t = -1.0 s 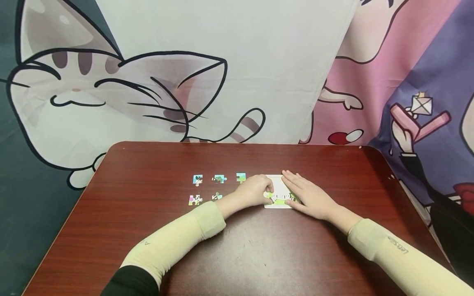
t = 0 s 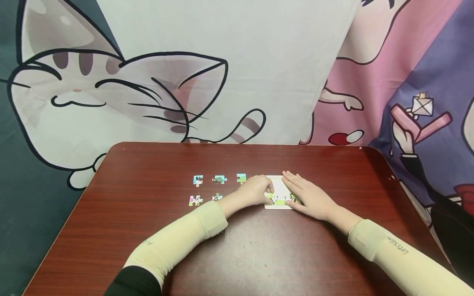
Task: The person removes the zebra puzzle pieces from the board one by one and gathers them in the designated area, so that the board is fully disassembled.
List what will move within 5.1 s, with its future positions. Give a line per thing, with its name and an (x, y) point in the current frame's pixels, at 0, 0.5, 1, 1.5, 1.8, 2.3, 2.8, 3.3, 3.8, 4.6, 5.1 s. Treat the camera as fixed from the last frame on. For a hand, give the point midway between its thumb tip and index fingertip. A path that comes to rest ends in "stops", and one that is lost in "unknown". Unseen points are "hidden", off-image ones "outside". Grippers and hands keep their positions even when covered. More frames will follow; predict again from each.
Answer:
green corner zebra puzzle piece: (271, 198) (271, 198) (271, 198) (271, 198) (271, 199) (271, 199) (272, 199) (273, 201) (261, 204) (214, 218) (196, 226)
left hand: (272, 200) (272, 200) (272, 200) (272, 199) (273, 199) (273, 199) (273, 198) (274, 196) (264, 198) (214, 210) (196, 219)

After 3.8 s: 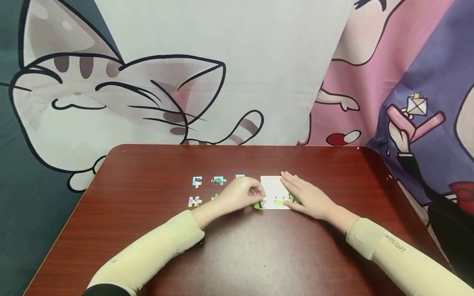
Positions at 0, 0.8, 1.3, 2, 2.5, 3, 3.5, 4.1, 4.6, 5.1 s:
green corner zebra puzzle piece: (260, 204) (213, 218) (195, 226) (193, 226) (192, 226) (192, 225) (192, 227) (192, 227) hidden hidden
left hand: (263, 198) (213, 210) (195, 220) (190, 218) (190, 218) (192, 214) (211, 208) (230, 209) (247, 205) (263, 197)

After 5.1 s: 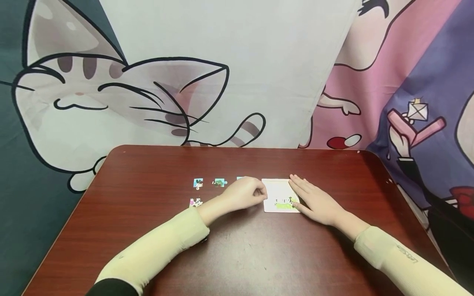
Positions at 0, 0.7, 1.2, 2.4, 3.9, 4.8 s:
zebra legs edge puzzle piece: (281, 204) (281, 204) (283, 204) (284, 204) (273, 202) (232, 217)
left hand: (265, 199) (275, 199) (277, 203) (279, 206) (269, 200) (228, 215)

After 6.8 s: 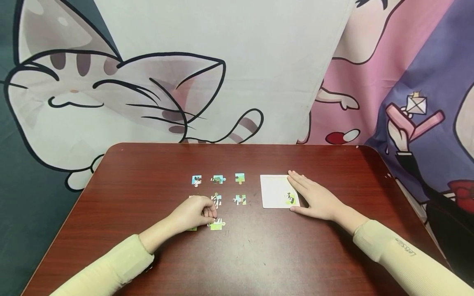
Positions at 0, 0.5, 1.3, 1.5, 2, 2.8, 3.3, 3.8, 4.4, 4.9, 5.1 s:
left hand: (212, 220) (212, 221) (229, 204) (238, 197) (261, 185) (281, 191) (287, 194) stops

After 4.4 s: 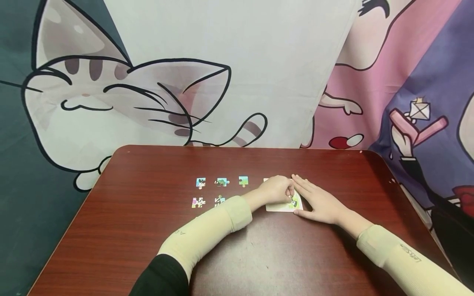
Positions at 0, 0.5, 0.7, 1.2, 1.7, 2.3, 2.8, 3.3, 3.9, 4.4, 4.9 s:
green corner zebra puzzle piece: (295, 202) (293, 202) (293, 203) (292, 203) (280, 210) (257, 219) (247, 226) (244, 229) stops
left hand: (290, 199) (290, 197) (291, 196) (292, 197) (281, 203) (257, 212) (245, 220) (241, 222) stops

